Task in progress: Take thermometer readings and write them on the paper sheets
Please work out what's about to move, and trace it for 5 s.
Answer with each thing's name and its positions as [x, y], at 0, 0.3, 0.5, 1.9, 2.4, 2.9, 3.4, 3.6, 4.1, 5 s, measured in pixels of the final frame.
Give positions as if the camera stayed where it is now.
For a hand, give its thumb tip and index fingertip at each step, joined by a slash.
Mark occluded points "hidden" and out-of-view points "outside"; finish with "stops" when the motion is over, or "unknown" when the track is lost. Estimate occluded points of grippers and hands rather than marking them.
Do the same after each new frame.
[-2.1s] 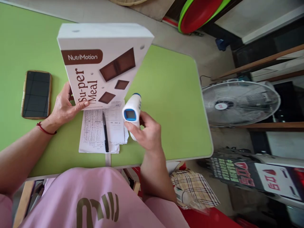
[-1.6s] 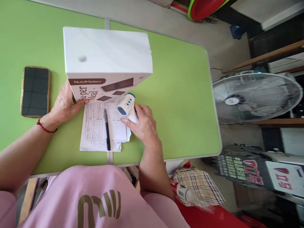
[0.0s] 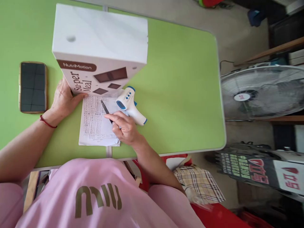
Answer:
white NutriMotion Super Meal box: [100, 52] [105, 52] [106, 51] [113, 53] [115, 52] stops
black pen: [108, 114] [119, 125] [120, 137] [129, 125] [131, 115] [129, 116] stops
left hand: [86, 95]/[79, 80] [90, 106]/[81, 73] [90, 105]/[80, 72] [91, 94]/[87, 76] [92, 101]/[86, 77] [90, 101]/[85, 77] stops
right hand: [114, 123]/[102, 118] [115, 129]/[115, 122] [110, 138]/[110, 135] [122, 125]/[113, 113] [113, 109]/[113, 108] [109, 109]/[111, 111] [108, 109]/[109, 111] [108, 110]/[110, 111] [109, 109]/[110, 110] [111, 108]/[111, 110]

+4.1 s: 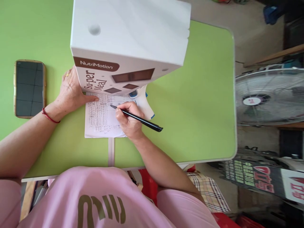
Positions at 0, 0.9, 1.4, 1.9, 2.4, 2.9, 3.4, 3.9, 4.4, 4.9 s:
white NutriMotion Super Meal box: [127, 46] [126, 46] [125, 47] [125, 47] [126, 46] [126, 46] [121, 48] [112, 53] [114, 54] [114, 55]
white and blue infrared thermometer: [142, 101] [142, 101] [142, 101] [142, 101] [142, 101] [142, 101] [136, 95] [128, 103] [117, 114] [120, 109]
black pen: [137, 118] [137, 118] [140, 117] [140, 118] [139, 117] [139, 127] [117, 142] stops
left hand: [94, 100]/[91, 73] [95, 100]/[90, 73] [93, 99]/[91, 74] [95, 100]/[92, 74] [96, 99]/[92, 73] [100, 95]/[93, 72] [99, 92]/[87, 62] [98, 90]/[86, 71] [98, 88]/[89, 78] [99, 88]/[90, 76]
right hand: [117, 109]/[118, 110] [118, 108]/[119, 110] [121, 108]/[121, 111] [120, 108]/[121, 111] [121, 108]/[120, 110] [120, 113]/[118, 112] [126, 102]/[131, 92] unknown

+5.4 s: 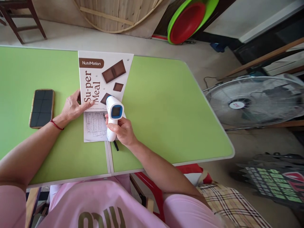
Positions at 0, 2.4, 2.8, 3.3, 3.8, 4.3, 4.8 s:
white NutriMotion Super Meal box: [104, 80] [104, 75] [108, 75] [106, 71] stops
white and blue infrared thermometer: [114, 115] [125, 109] stops
black pen: [115, 144] [136, 116] [135, 116] [136, 119] [131, 118] stops
left hand: [96, 101]/[89, 96] [97, 114]/[85, 84] [96, 106]/[88, 88] [94, 110]/[88, 91] [96, 112]/[89, 91] [95, 111]/[89, 91] [96, 110]/[88, 89]
right hand: [107, 125]/[109, 125] [115, 114]/[112, 113] [115, 116]/[114, 115] [114, 116]/[114, 116] [112, 115]/[113, 118] stops

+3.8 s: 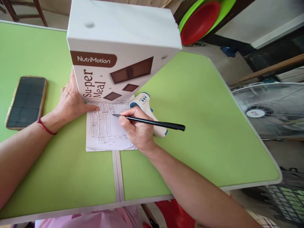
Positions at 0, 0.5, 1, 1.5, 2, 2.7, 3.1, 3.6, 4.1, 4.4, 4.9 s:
white NutriMotion Super Meal box: [120, 53] [119, 53] [119, 52] [118, 51] [117, 51] [117, 51] [118, 52] [119, 52] [113, 57] [114, 59] [116, 61]
white and blue infrared thermometer: [145, 108] [145, 108] [145, 108] [145, 108] [145, 108] [145, 108] [145, 108] [145, 108] [145, 108] [145, 108] [177, 108]
black pen: [149, 122] [147, 122] [149, 122] [151, 121] [156, 119] [156, 121] [154, 120] [153, 121] [146, 139] [123, 140] [123, 140]
left hand: [98, 110]/[90, 82] [97, 110]/[90, 82] [99, 108]/[90, 78] [100, 108]/[89, 75] [96, 109]/[90, 81] [102, 107]/[88, 79] [100, 109]/[90, 81] [98, 110]/[89, 81] [100, 100]/[88, 84] [101, 97]/[88, 81] [104, 96]/[92, 89]
right hand: [121, 116]/[122, 120] [119, 117]/[121, 121] [121, 116]/[122, 120] [122, 116]/[124, 119] [125, 115]/[126, 119] [125, 116]/[126, 120] [124, 116]/[125, 119] [123, 116]/[124, 119] [123, 120]/[116, 117] [130, 118]/[124, 110] [152, 120]/[145, 119]

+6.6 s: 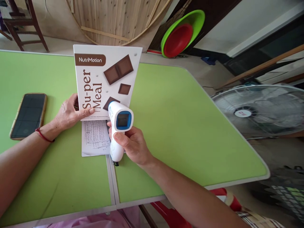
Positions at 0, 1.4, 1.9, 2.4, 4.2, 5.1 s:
white NutriMotion Super Meal box: [106, 82] [107, 81] [111, 78] [108, 74] hidden hidden
white and blue infrared thermometer: [119, 126] [119, 127] [140, 118] [131, 113] [129, 116] [129, 116]
black pen: [114, 160] [114, 160] [114, 160] [114, 160] [139, 131] [135, 129]
left hand: [97, 108]/[86, 102] [98, 112]/[88, 102] [94, 111]/[85, 97] [93, 107]/[81, 88] unknown
right hand: [112, 133]/[115, 137] [111, 135]/[115, 139] [126, 130]/[129, 128] [128, 123]/[134, 120] [117, 123]/[113, 122] [113, 127]/[113, 126]

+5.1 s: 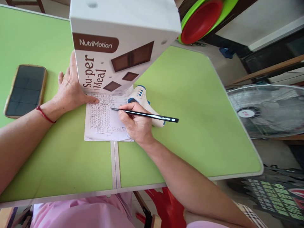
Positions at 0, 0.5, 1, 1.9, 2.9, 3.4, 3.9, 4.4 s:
black pen: [145, 115] [146, 115] [146, 114] [148, 114] [153, 113] [150, 113] [157, 125] [113, 143]
right hand: [120, 111]/[120, 111] [120, 112]/[120, 111] [120, 110]/[121, 111] [122, 110]/[123, 111] [126, 110]/[126, 112] [124, 109]/[124, 111] [127, 112]/[125, 111] [131, 111]/[123, 101]

